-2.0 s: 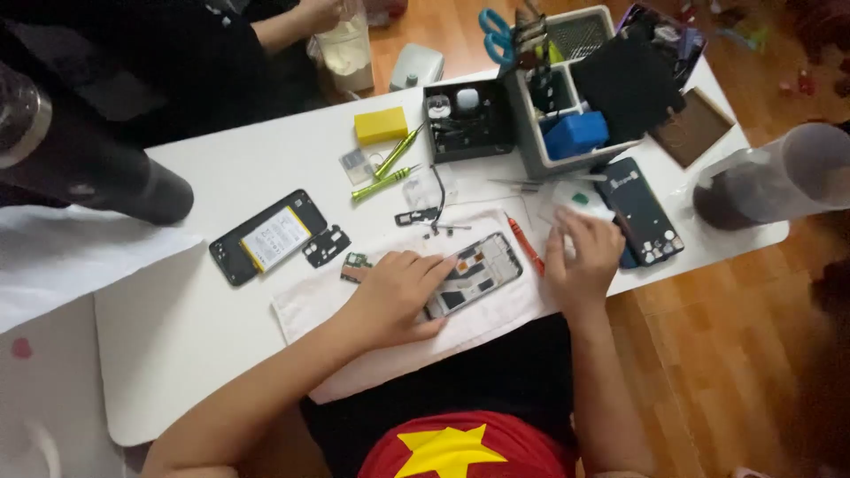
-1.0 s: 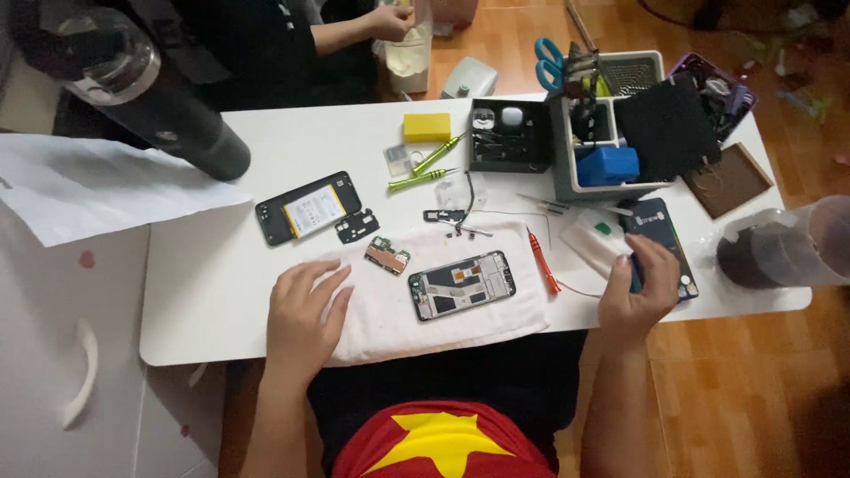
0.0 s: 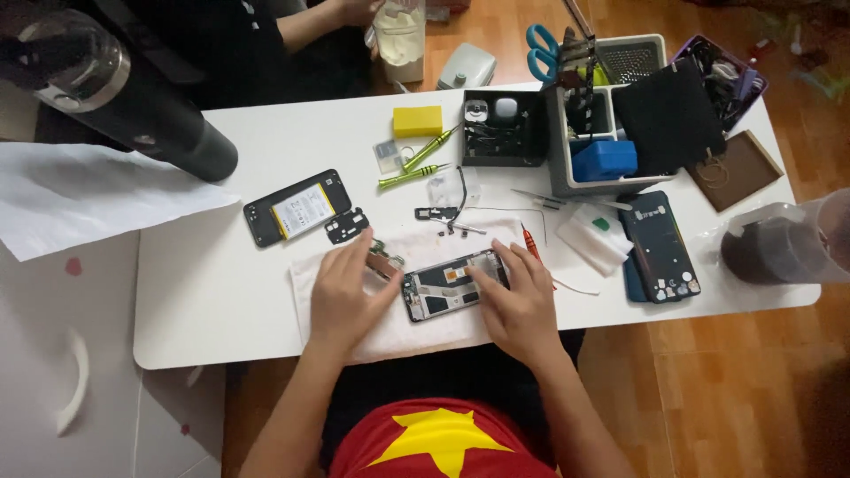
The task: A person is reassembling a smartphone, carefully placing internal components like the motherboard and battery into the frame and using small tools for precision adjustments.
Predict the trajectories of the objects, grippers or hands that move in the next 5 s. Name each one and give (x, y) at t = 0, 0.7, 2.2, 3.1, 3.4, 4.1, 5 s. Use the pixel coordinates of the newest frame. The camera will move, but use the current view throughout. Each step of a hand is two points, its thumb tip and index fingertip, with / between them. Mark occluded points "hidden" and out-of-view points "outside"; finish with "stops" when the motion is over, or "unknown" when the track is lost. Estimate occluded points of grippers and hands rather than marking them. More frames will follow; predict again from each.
green motherboard with copper foil: (384, 260) (480, 280) (487, 268) stops
left hand: (401, 272)/(374, 230) (483, 300)/(480, 246) (485, 313)/(480, 286) (496, 333)/(494, 288) (503, 337)/(498, 282) stops
right hand: (488, 288)/(468, 270) (507, 284)/(493, 265) (498, 271)/(510, 283) (541, 273)/(542, 270) (544, 271)/(538, 267) (518, 293)/(504, 279) (515, 291)/(502, 280)

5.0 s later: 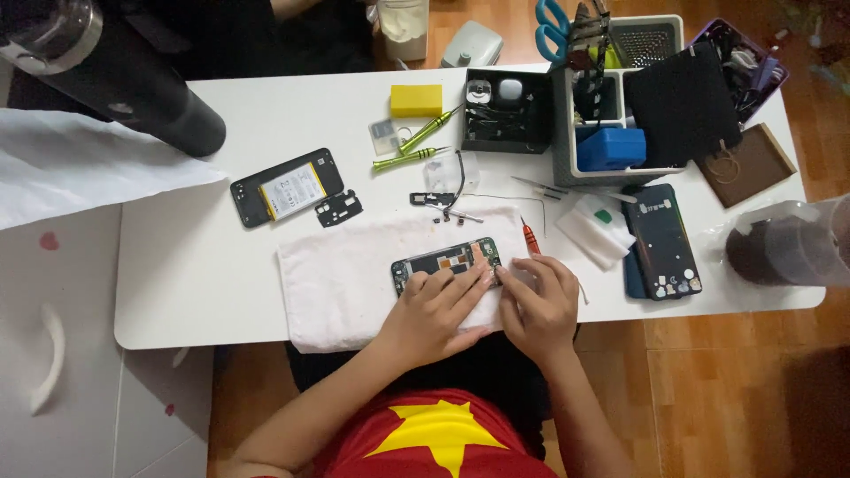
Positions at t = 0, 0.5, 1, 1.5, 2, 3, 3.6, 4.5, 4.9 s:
open smartphone frame: (446, 270) (447, 269) (453, 272) (440, 274) (432, 274) stops
green motherboard with copper foil: (485, 262) (485, 262) (488, 266) (473, 270) (470, 272) (470, 272) (468, 265) stops
small camera module: (461, 222) (461, 222) (461, 222) (461, 222) (461, 222) (479, 257) (487, 270) (480, 263) (479, 262)
left hand: (493, 333)/(490, 277) (492, 331)/(489, 279) (471, 297)/(456, 246) (448, 301)/(441, 240) (426, 246)/(435, 223) (474, 258)/(481, 255) (472, 275)/(478, 255) (469, 289)/(466, 272) (467, 291)/(466, 270)
right hand: (510, 284)/(496, 271) (512, 283)/(497, 271) (523, 281)/(511, 265) (541, 268)/(529, 260) (539, 259)/(535, 250) (516, 279)/(514, 266) (491, 269)/(491, 271) (487, 261)/(488, 265) (485, 261)/(488, 266)

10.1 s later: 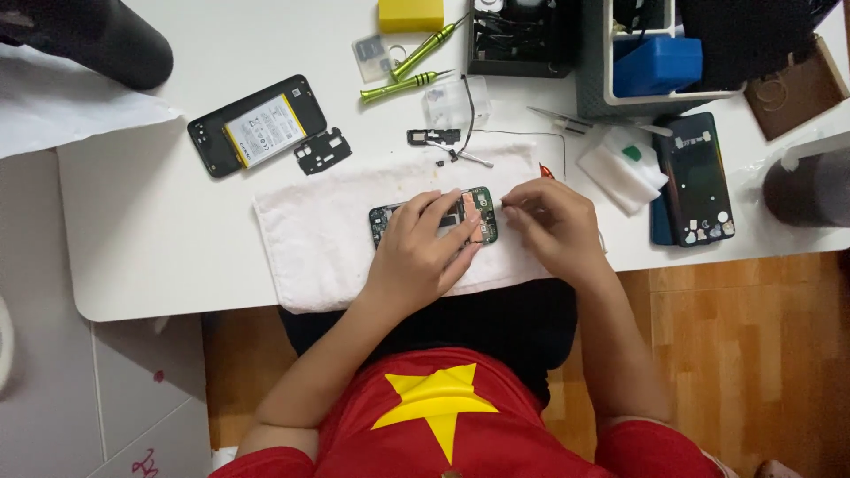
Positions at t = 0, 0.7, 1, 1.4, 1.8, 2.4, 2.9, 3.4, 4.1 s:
small camera module: (501, 206) (491, 220) (502, 208) (499, 205) (493, 212) (492, 211) stops

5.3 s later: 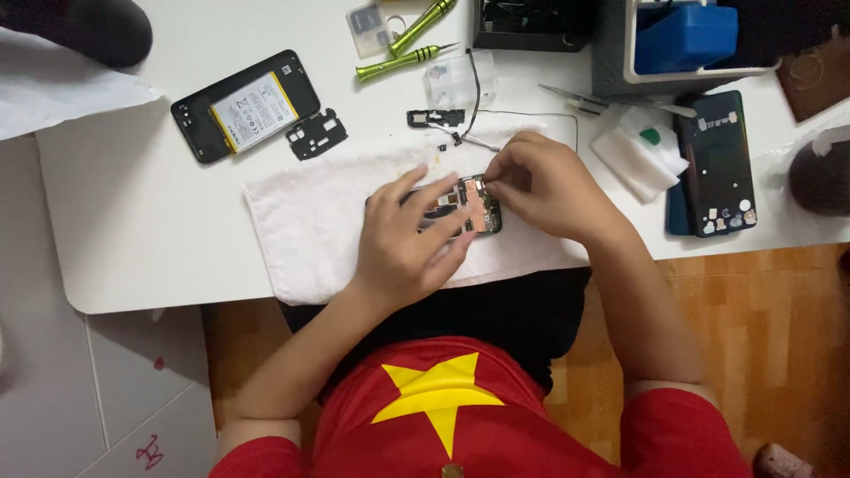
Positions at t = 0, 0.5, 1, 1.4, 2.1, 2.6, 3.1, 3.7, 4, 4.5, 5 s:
tiny camera module with flex tab: (441, 147) (441, 147) (441, 147) (441, 147) (464, 152) (508, 186) (509, 202) (498, 203) (484, 204) stops
left hand: (473, 236)/(473, 210) (487, 223)/(476, 185) (487, 223)/(475, 187) (436, 154)/(438, 143) (458, 146)/(460, 147) (505, 184)/(513, 178) (505, 194)/(505, 190) (473, 210)/(479, 196) (479, 235)/(480, 221) (489, 235)/(482, 206) (494, 233)/(487, 210)
right hand: (496, 187)/(493, 179) (500, 170)/(495, 162) (541, 157)/(539, 158) (540, 158)/(537, 156) (530, 160)/(529, 152) (513, 190)/(513, 184) (515, 214)/(513, 201) (505, 203)/(505, 199) (492, 203)/(490, 194) (492, 207)/(490, 193) (513, 195)/(507, 187)

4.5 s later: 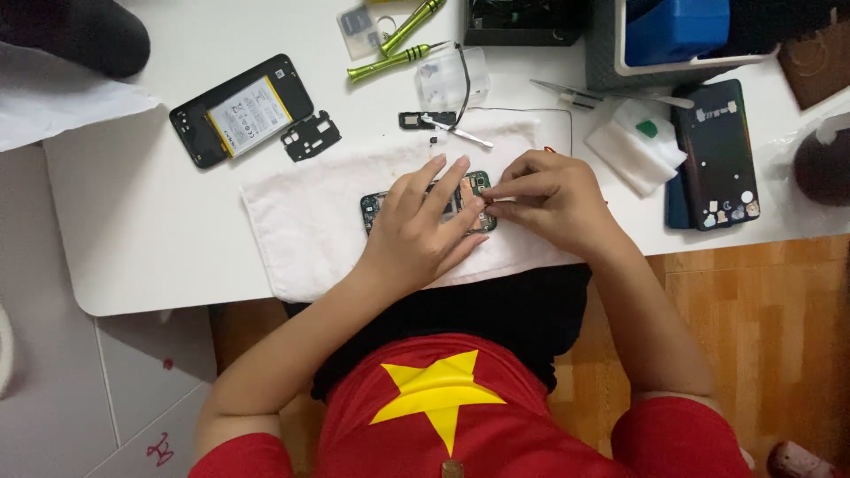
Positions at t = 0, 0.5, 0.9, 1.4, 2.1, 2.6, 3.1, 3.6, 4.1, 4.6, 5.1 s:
tiny black phone component: (433, 139) (433, 139) (433, 139) (435, 135) (454, 261) (455, 275) (458, 227) (474, 214) stops
left hand: (486, 233)/(478, 204) (491, 231)/(484, 208) (459, 200)/(461, 187) (430, 136)/(427, 136) (453, 256)/(454, 263) (458, 262)/(458, 275) (440, 249)/(446, 232) (463, 236)/(454, 187) (476, 242)/(460, 192) (470, 226)/(465, 209) (442, 247)/(444, 214)
right hand: (489, 205)/(485, 191) (510, 192)/(503, 185) (518, 187)/(511, 181) (520, 184)/(512, 176) (462, 263)/(453, 251) (465, 265)/(459, 264) (482, 216)/(472, 223) (489, 209)/(484, 211) (489, 208)/(485, 212) (492, 209)/(488, 213) (482, 213)/(480, 216)

